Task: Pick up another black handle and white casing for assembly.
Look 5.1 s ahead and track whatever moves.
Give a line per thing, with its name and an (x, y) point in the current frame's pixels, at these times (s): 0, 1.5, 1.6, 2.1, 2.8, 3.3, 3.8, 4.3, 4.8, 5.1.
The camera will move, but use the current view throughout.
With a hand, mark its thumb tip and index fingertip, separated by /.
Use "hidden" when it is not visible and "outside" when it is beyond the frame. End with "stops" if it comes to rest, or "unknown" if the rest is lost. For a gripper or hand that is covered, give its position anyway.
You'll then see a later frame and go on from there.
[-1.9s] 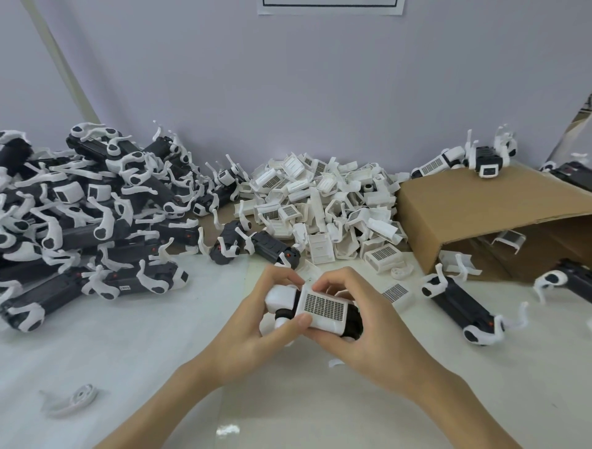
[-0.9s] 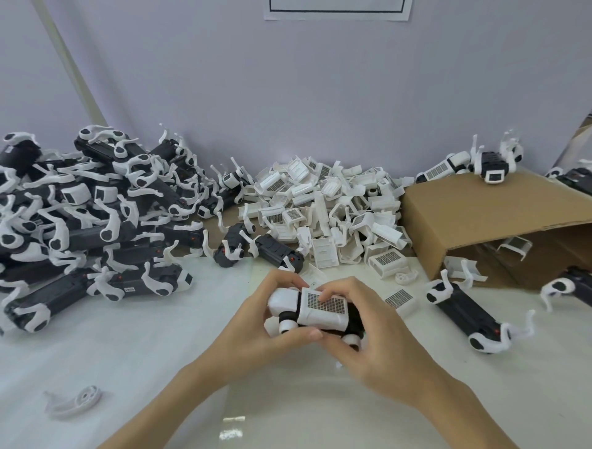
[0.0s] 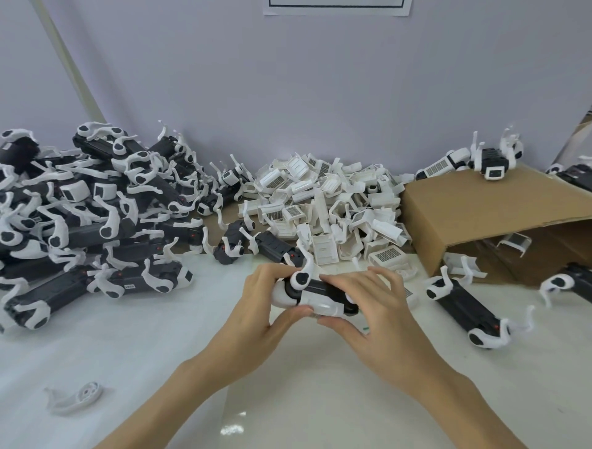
white casing with grille: (321, 305) (322, 305) (322, 307) (323, 305) (320, 293) (333, 292) (330, 291) (340, 296) (330, 295) (327, 300)
left hand: (309, 304)/(301, 276) (312, 300)/(311, 273) (312, 298)/(312, 275) (312, 299)/(315, 273) (291, 274)/(306, 270) (307, 275)/(313, 277) (303, 275)/(307, 285) (314, 282)/(310, 272) (300, 281)/(309, 270) (315, 284)/(311, 265)
right hand: (319, 312)/(325, 278) (324, 311)/(322, 291) (325, 312)/(321, 292) (323, 309)/(323, 285) (319, 306)/(320, 272) (322, 304)/(314, 275) (321, 300)/(311, 275) (317, 310)/(324, 274) (309, 314)/(315, 271) (300, 315)/(311, 273)

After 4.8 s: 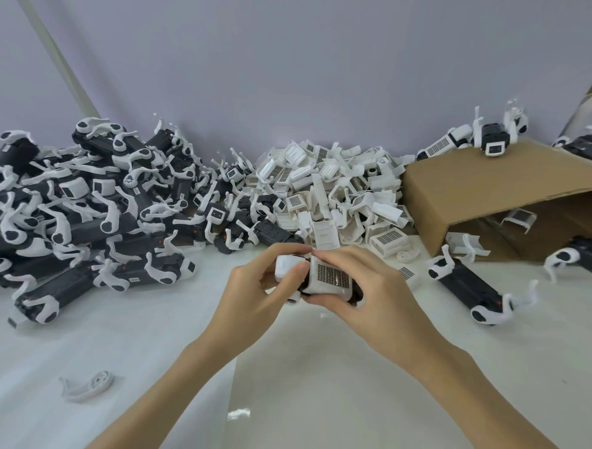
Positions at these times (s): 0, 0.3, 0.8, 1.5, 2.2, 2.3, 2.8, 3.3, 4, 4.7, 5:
black handle with white legs: (317, 279) (315, 278) (318, 276) (319, 278) (332, 296) (323, 284) (318, 280) (317, 286) (318, 280) (314, 283) (293, 268)
white casing with grille: (330, 278) (330, 283) (323, 285) (324, 286) (334, 285) (324, 272) (319, 271) (325, 274) (333, 278) (321, 286) (297, 271)
left hand: (299, 265)/(308, 255) (314, 268)/(310, 249) (310, 290)/(306, 244) (309, 287)/(311, 249) (325, 305)/(324, 266) (317, 293)/(317, 261) (315, 291)/(314, 257) (324, 300)/(317, 262) (317, 272)/(314, 265) (315, 286)/(304, 256) (270, 251)/(283, 244)
right hand: (310, 298)/(314, 255) (301, 299)/(310, 257) (319, 297)/(322, 273) (313, 291)/(318, 275) (351, 253)/(326, 279) (344, 261)/(324, 264) (327, 296)/(321, 263) (321, 298)/(314, 276) (335, 299)/(331, 263) (309, 299)/(315, 273) (319, 291)/(314, 254)

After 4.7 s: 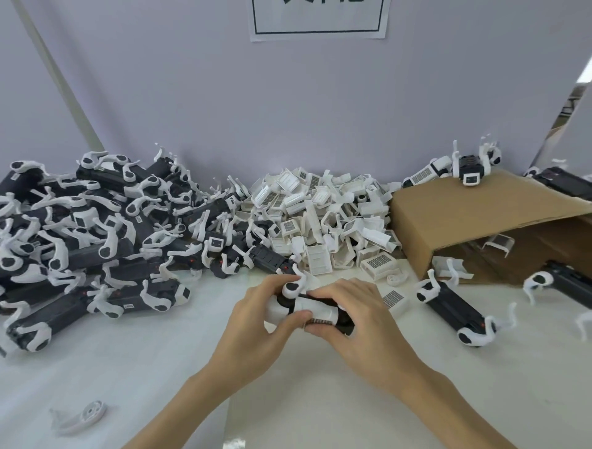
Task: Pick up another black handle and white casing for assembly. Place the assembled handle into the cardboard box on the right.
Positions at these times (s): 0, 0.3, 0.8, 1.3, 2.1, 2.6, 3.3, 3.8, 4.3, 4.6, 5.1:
black handle with white legs: (310, 310) (291, 297) (539, 186) stops
white casing with grille: (316, 312) (294, 298) (546, 186) stops
black handle with white legs: (270, 260) (270, 260) (270, 260) (290, 262) (319, 293) (321, 292) (327, 294) (322, 291) (319, 291) (319, 294) (323, 300)
left hand: (309, 310)/(299, 281) (266, 276)/(278, 269) (293, 305)/(297, 274) (300, 290)/(273, 288) (309, 295)/(288, 265) (304, 287)/(303, 272) (301, 324)/(307, 261) (297, 274)/(309, 283) (292, 287)/(303, 273) (311, 312)/(311, 282) (315, 314)/(314, 278)
right hand: (304, 324)/(309, 298) (313, 316)/(307, 280) (389, 239)/(388, 227) (345, 281)/(329, 288) (341, 280)/(324, 287) (346, 274)/(332, 293) (363, 267)/(332, 286) (344, 280)/(339, 264) (337, 279)/(332, 286) (331, 288)/(331, 282) (325, 316)/(319, 291)

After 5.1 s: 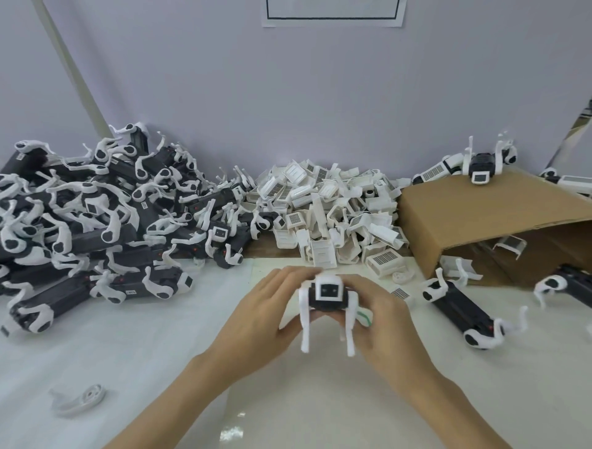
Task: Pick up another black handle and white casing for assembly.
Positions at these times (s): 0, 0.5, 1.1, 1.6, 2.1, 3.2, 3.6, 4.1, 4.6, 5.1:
black handle with white legs: (327, 294) (329, 295) (313, 280) (316, 300) (313, 291) (265, 273) (265, 274) (291, 283) (301, 295) (293, 287)
white casing with grille: hidden hidden hidden hidden hidden hidden (331, 277) (341, 258) (307, 291) (359, 270)
left hand: (319, 308)/(318, 272) (312, 288)/(317, 287) (290, 274)/(299, 256) (304, 322)/(294, 274) (296, 265)/(295, 291) (248, 272)/(245, 259) (248, 274)/(245, 260) (274, 281)/(269, 263) (285, 280)/(285, 267) (267, 267)/(276, 262)
right hand: (329, 311)/(324, 285) (344, 311)/(335, 279) (329, 298)/(326, 278) (332, 330)/(335, 277) (340, 292)/(324, 288) (319, 293)/(304, 276) (323, 285)/(332, 276) (329, 270)/(337, 242) (301, 311)/(297, 273) (351, 282)/(362, 256)

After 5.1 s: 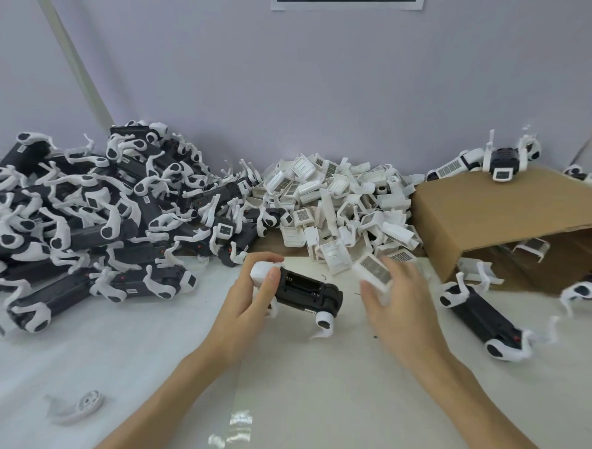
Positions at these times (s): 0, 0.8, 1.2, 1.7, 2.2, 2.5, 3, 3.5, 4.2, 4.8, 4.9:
black handle with white legs: (302, 291) (301, 291) (304, 293) (296, 290) (297, 293) (304, 297) (300, 282) (310, 293) (310, 299) (311, 300) (315, 297)
white casing with grille: (373, 272) hidden hidden hidden (389, 292) stops
white casing with grille: (336, 256) (361, 266) (353, 281) (330, 282) (304, 285) (317, 293) (303, 273) (319, 294) (313, 301) (315, 302) (317, 296)
left hand: (275, 269)/(285, 264) (274, 270)/(284, 266) (275, 272)/(282, 267) (268, 268)/(279, 262) (278, 274)/(284, 265) (316, 315)/(298, 255) (302, 292)/(283, 261) (305, 307)/(298, 268) (305, 301)/(308, 269) (310, 291)/(311, 265) (322, 309)/(316, 264)
right hand: (363, 285)/(375, 257) (358, 270)/(360, 255) (348, 274)/(336, 266) (318, 292)/(331, 252) (303, 315)/(300, 261) (324, 314)/(306, 268) (315, 302)/(315, 257) (332, 282)/(320, 270) (311, 311)/(341, 306) (314, 297)/(320, 252) (325, 288)/(328, 251)

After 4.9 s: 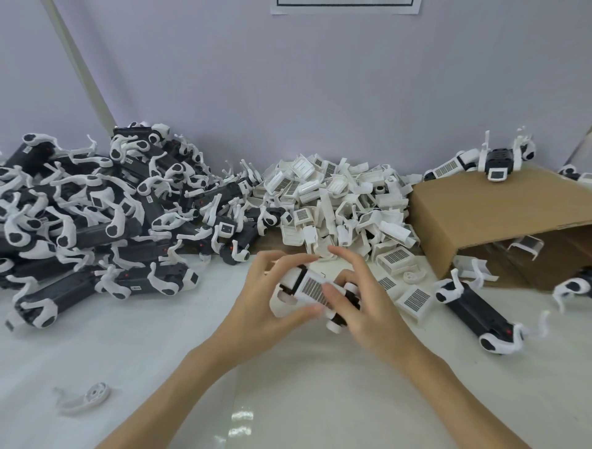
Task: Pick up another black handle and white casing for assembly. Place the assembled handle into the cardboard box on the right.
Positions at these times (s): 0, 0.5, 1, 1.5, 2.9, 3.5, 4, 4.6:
black handle with white legs: (240, 243) (240, 243) (240, 243) (240, 243) (318, 276) (319, 281) (316, 276) (328, 265)
left hand: (321, 304)/(316, 260) (318, 289)/(306, 278) (283, 257)/(299, 253) (272, 254)/(285, 255) (278, 269)/(280, 264) (292, 265)/(280, 246) (297, 293)/(295, 249) (312, 331)/(311, 263)
right hand: (324, 284)/(327, 249) (315, 296)/(311, 268) (328, 277)/(314, 266) (327, 275)/(322, 281) (357, 252)/(332, 255) (340, 267)/(331, 259) (360, 244)/(326, 261) (354, 248)/(345, 267)

